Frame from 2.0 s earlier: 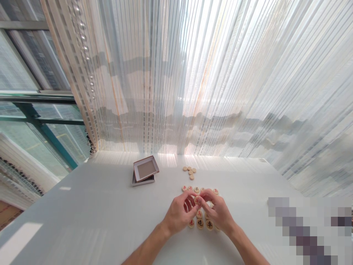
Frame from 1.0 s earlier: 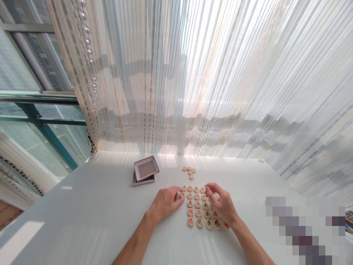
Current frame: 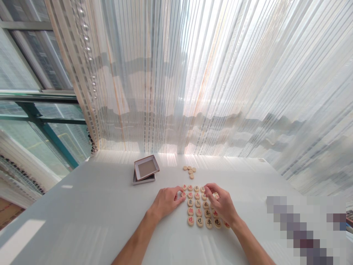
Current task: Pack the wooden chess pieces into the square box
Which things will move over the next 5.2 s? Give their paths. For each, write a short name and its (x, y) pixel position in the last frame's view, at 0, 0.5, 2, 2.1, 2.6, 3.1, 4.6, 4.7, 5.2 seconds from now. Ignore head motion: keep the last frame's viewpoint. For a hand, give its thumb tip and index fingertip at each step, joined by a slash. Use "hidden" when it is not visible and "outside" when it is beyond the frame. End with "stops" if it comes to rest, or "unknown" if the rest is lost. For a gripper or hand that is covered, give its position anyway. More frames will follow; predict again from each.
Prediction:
round wooden chess piece, red character: (192, 177) (192, 177) hidden hidden (192, 178) (192, 177) (199, 174) (202, 173) (210, 180)
left hand: (184, 197)/(184, 193) (184, 197)/(184, 192) (183, 192)/(184, 191) (183, 192)/(184, 191) (182, 192)/(183, 191) (182, 192)/(183, 191) (188, 197)/(194, 190) stops
right hand: (207, 189)/(204, 191) (207, 189)/(204, 191) (193, 180)/(192, 177) (191, 181)/(191, 178) (191, 180)/(192, 178) (190, 181)/(190, 179) (198, 174)/(199, 174) (201, 173)/(201, 173) (210, 180)/(209, 177)

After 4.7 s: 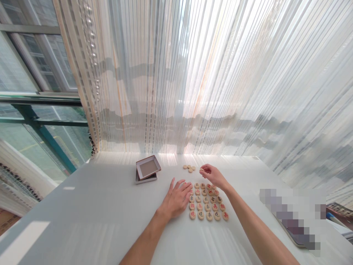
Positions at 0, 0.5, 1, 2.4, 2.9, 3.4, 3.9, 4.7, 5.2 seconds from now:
round wooden chess piece, red character: (201, 171) (209, 177) (205, 179) (195, 184) (193, 189) (193, 188) (191, 189) (192, 188) (193, 191)
left hand: (189, 193)/(195, 186) (188, 191)/(195, 186) (186, 188)/(191, 182) (190, 186)/(191, 186) (195, 190)/(193, 192) (194, 188)/(196, 190) (195, 190)/(194, 194) (194, 190)/(194, 188) (196, 194)/(195, 191)
right hand: (200, 171)/(200, 171) (209, 176)/(208, 174) (206, 182)/(204, 177) (200, 190)/(195, 182) (196, 194)/(191, 190) (197, 193)/(193, 186) (196, 194)/(192, 190) (196, 195)/(192, 190) (196, 191)/(195, 191)

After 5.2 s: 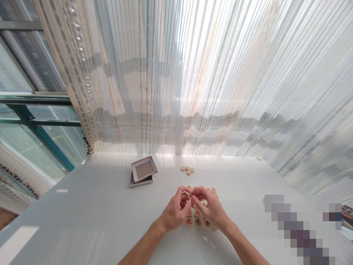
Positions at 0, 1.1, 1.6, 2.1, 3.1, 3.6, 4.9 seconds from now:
round wooden chess piece, red character: (190, 196) (178, 185) (177, 186) (177, 187) (180, 201) (179, 205) (181, 204)
left hand: (193, 200)/(192, 196) (179, 187)/(178, 185) (178, 182)/(179, 184) (178, 185)/(177, 185) (181, 203)/(183, 203) (181, 198)/(179, 202) (180, 202)/(181, 199)
right hand: (193, 197)/(191, 196) (201, 189)/(198, 188) (211, 180)/(209, 180) (219, 177)/(218, 179) (216, 179)/(215, 181) stops

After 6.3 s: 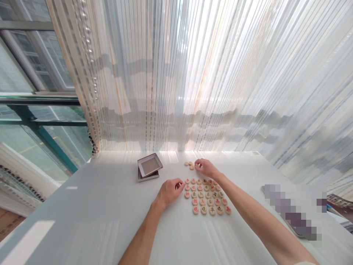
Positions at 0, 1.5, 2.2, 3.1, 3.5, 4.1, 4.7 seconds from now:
round wooden chess piece, black character: (196, 165) (197, 186) (197, 185) (197, 186) (195, 181) (197, 185) (195, 185)
left hand: (185, 184)/(184, 187) (196, 186)/(196, 186) (196, 186)/(197, 187) (197, 187)/(197, 188) (193, 183)/(193, 184) (198, 187)/(198, 189) (198, 189)/(196, 187)
right hand: (195, 165)/(194, 164) (199, 184)/(197, 184) (199, 188)/(196, 183) (199, 189)/(196, 185) (201, 186)/(199, 180) (200, 188)/(197, 186) (199, 188)/(196, 185)

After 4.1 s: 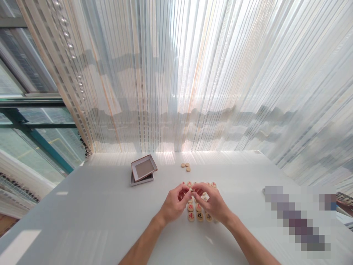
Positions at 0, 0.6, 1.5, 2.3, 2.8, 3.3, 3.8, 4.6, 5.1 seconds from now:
right hand: (194, 194)/(191, 191) (193, 194)/(190, 190) (190, 200)/(187, 194) (191, 201)/(188, 196) (192, 198)/(188, 190) stops

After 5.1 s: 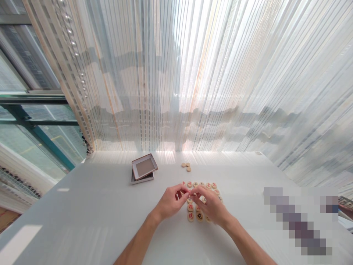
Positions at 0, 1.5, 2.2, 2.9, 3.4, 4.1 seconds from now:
round wooden chess piece, black character: (190, 194) (185, 198) (182, 207) stops
left hand: (190, 193)/(191, 196) (187, 199)/(186, 199) (183, 208)/(180, 206) (183, 204)/(179, 204) (183, 206)/(179, 205) (179, 186)/(177, 192)
right hand: (193, 196)/(191, 197) (195, 194)/(192, 193) (194, 193)/(191, 195) (195, 193)/(191, 194) (194, 193)/(192, 194) (196, 178)/(195, 176)

